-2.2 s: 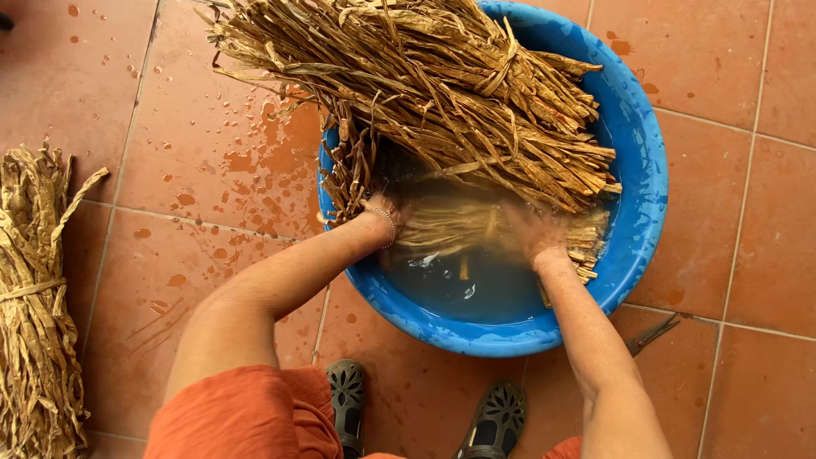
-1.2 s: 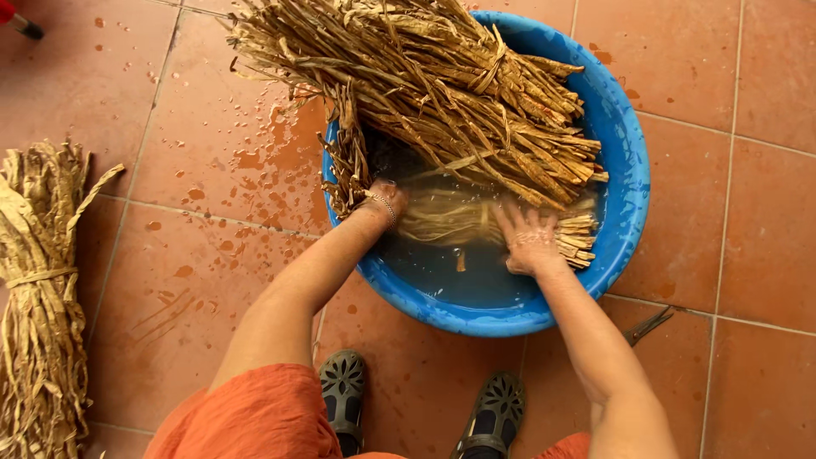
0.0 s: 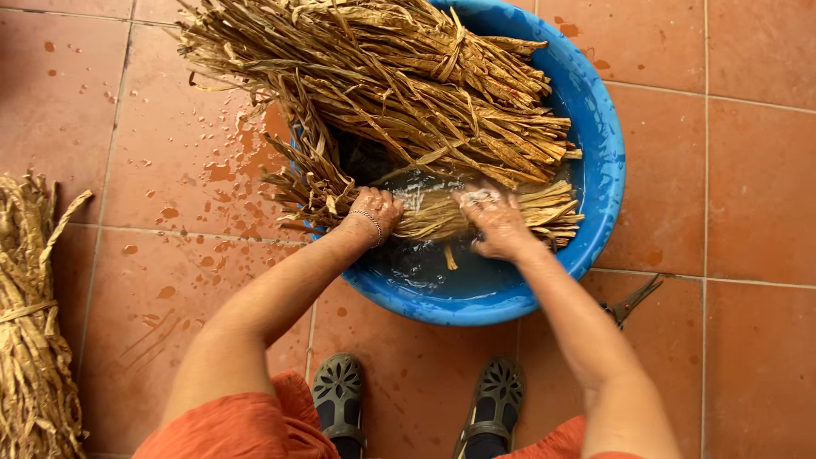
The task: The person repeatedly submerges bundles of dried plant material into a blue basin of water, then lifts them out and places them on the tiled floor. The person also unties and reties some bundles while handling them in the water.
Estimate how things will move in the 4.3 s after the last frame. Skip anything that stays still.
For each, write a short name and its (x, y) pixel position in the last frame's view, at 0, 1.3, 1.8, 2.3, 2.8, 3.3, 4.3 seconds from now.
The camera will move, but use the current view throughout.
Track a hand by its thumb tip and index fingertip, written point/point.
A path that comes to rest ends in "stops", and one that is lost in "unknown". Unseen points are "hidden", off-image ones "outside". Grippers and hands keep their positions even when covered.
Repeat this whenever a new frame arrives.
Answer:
tied bundle of dried stalks: (421, 214) (404, 108) (446, 3) (465, 15) stops
tied bundle of dried stalks: (389, 96) (389, 96) (379, 92) (385, 120) (369, 90) stops
tied bundle of dried stalks: (28, 331) (28, 331) (28, 331) (28, 331) (28, 331) (28, 331) (150, 317)
left hand: (387, 217)/(387, 207) (391, 138)/(407, 87) (422, 107)/(446, 74) (415, 172)/(454, 148) (367, 184)/(399, 160) (171, 267)/(147, 246) (223, 324)/(182, 297)
right hand: (476, 248)/(460, 193) (553, 209)/(538, 158) (552, 73)/(556, 29) (488, 140)/(501, 81) (413, 218)/(406, 215) (400, 178)/(403, 157) (366, 183)/(365, 167)

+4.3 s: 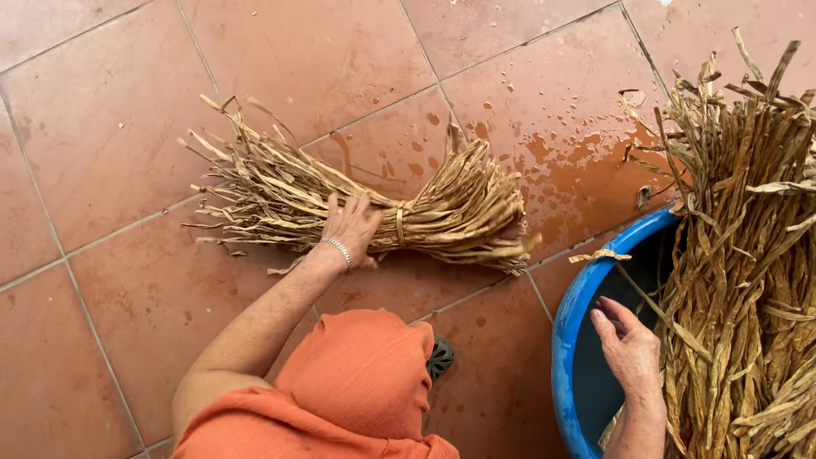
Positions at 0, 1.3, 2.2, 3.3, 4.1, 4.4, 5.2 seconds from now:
tied bundle of dried stalks: (363, 217) (374, 227) (476, 254) (754, 442) (643, 425) (785, 390) (601, 324)
left hand: (375, 262)/(378, 214) (442, 256)/(468, 201) (534, 254)/(557, 164) outside outside/(749, 418) (798, 411)/outside (616, 427)/(644, 419)
right hand: (596, 315)/(605, 299) (589, 323)/(596, 308) (538, 322)/(580, 267) outside (765, 423)/(741, 377) (638, 395)/(621, 373) (731, 408)/(688, 386)

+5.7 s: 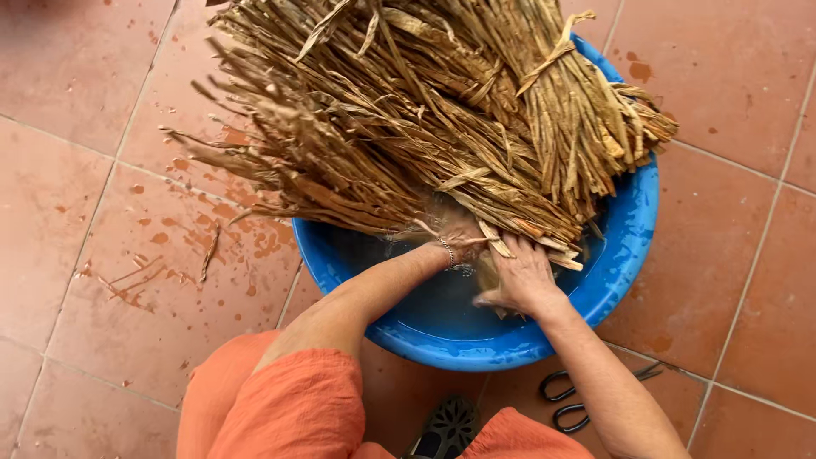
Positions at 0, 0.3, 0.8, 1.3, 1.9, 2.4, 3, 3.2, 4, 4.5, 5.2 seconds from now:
tied bundle of dried stalks: (389, 204) (402, 204) (404, 209) (416, 211) (421, 201) (438, 221) (440, 211) (437, 224) (433, 213) (429, 210) (433, 184)
left hand: (494, 248)/(504, 210) (480, 256)/(496, 228) (357, 249)/(404, 166) (397, 199)/(403, 187) (401, 180)/(412, 163) (400, 205)/(417, 182) (421, 179)/(430, 169) (405, 193)/(410, 187) (409, 173)/(417, 161) (365, 190)/(380, 152) (385, 165)/(392, 139)
right hand: (477, 301)/(489, 225) (507, 264)/(503, 236) (534, 276)/(521, 229) (516, 287)/(510, 228) (532, 258)/(527, 235) (590, 263)/(583, 245) (570, 269)/(565, 239) (565, 277)/(561, 248) (556, 292)/(555, 249) (570, 287)/(566, 248) (549, 229)/(558, 209)

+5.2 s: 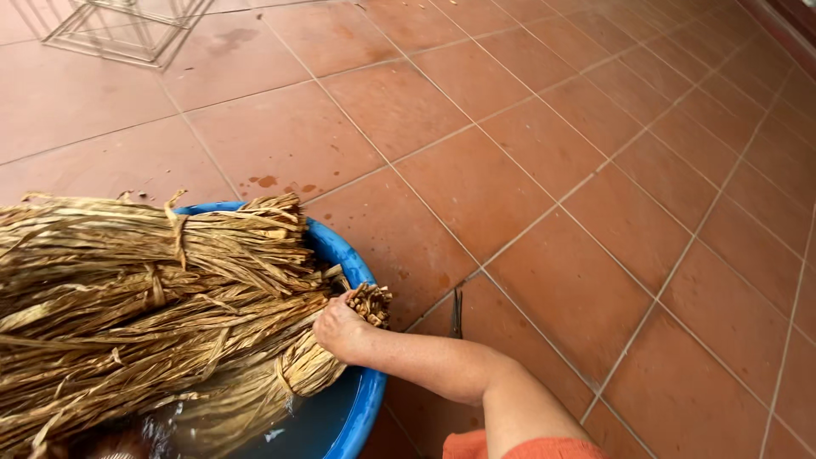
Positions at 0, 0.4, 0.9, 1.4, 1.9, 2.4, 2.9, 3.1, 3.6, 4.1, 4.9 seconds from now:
tied bundle of dried stalks: (115, 357) (115, 357) (115, 357) (115, 357) (115, 357) (115, 357) (115, 357) (115, 357) (115, 357) (115, 357) (190, 384)
tied bundle of dried stalks: (229, 402) (246, 402) (227, 407) (164, 429) outside outside outside outside (208, 451) outside outside
left hand: (174, 431)/(162, 403) (152, 439)/(140, 419) (137, 446)/(130, 434) outside outside outside outside/(48, 441) outside/(156, 426) (181, 440)/(181, 419) outside outside
right hand: (339, 337)/(331, 319) (351, 349)/(334, 317) (336, 339)/(320, 313) (334, 401)/(282, 351) (326, 388)/(289, 358) (325, 392)/(305, 361) (321, 432)/(283, 376) (336, 434)/(289, 388) (324, 387)/(305, 371) (340, 419)/(286, 377) (271, 361)/(237, 364)

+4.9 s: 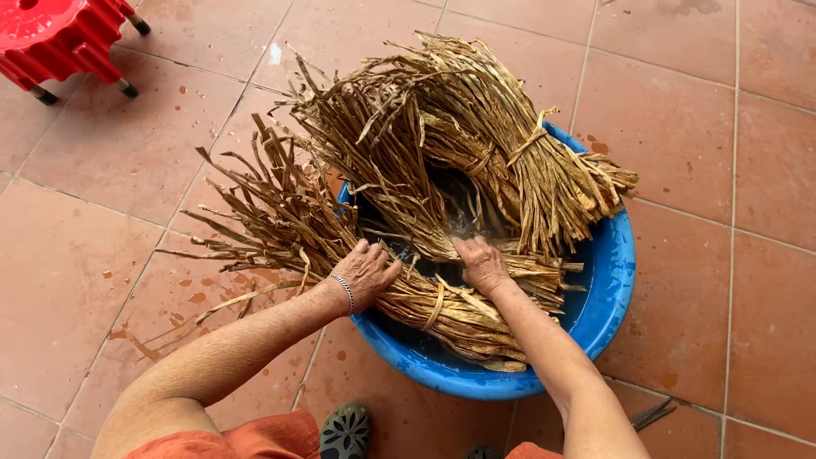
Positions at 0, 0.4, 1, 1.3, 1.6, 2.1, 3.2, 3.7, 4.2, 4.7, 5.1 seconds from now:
tied bundle of dried stalks: (427, 223) (428, 223) (426, 237) (426, 248) (437, 283) (418, 299) (386, 301) (380, 310) (387, 306) (366, 262) (365, 260)
tied bundle of dried stalks: (383, 280) (380, 284) (341, 285) (244, 273) (183, 207) (405, 80) (430, 171) (424, 173) stops
left hand: (376, 283)/(392, 261) (374, 283)/(394, 260) (328, 279)/(359, 261) (246, 277)/(293, 245) (169, 232)/(181, 185) (421, 92)/(445, 66) (421, 283)/(379, 269) (373, 308)/(406, 276) (364, 303)/(376, 287) (343, 245)/(350, 234) (335, 246)/(333, 238)
right hand: (475, 259)/(457, 239) (452, 277)/(463, 214) (450, 265)/(450, 235) (457, 286)/(460, 230) (460, 313)/(463, 257) (458, 318)/(439, 292) (510, 249)/(484, 239) (476, 280)/(470, 252) (478, 307)/(463, 276) (484, 316)/(482, 247) (469, 300)/(472, 270)

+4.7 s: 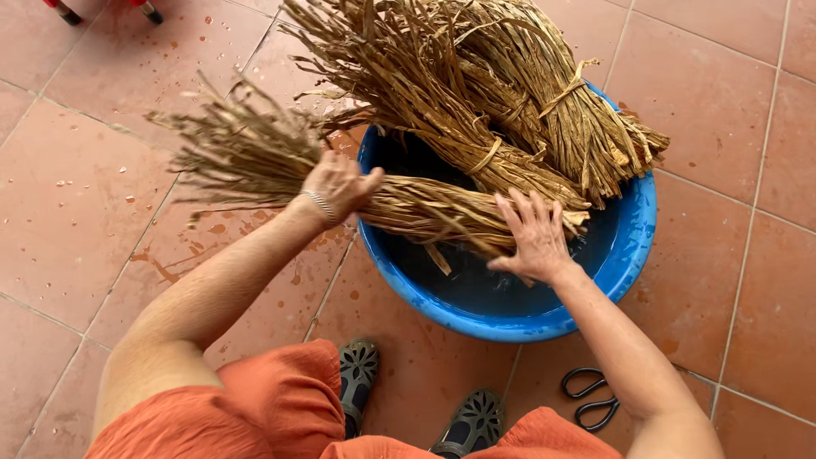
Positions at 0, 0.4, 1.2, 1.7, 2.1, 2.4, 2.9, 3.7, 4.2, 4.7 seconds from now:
single dried stalk: hidden hidden (502, 211) (572, 210) (595, 212) (594, 227) (615, 269) (494, 242) hidden hidden
left hand: (360, 186)/(367, 175) (351, 187)/(350, 180) (474, 228)/(484, 180) (563, 215)/(566, 217) (578, 229)/(576, 240) (571, 247)/(566, 258) (523, 293)/(517, 297) (405, 215)/(403, 176) (445, 179)/(456, 154) (487, 156)/(501, 139)
right hand: (494, 268)/(500, 197) (481, 251)/(487, 221) (527, 219)/(523, 206) (597, 196)/(581, 192) (621, 178)/(602, 186) (649, 176)/(627, 183) (752, 218)/(733, 216) (524, 251)/(527, 238) (564, 236)/(572, 222) (581, 237)/(607, 213)

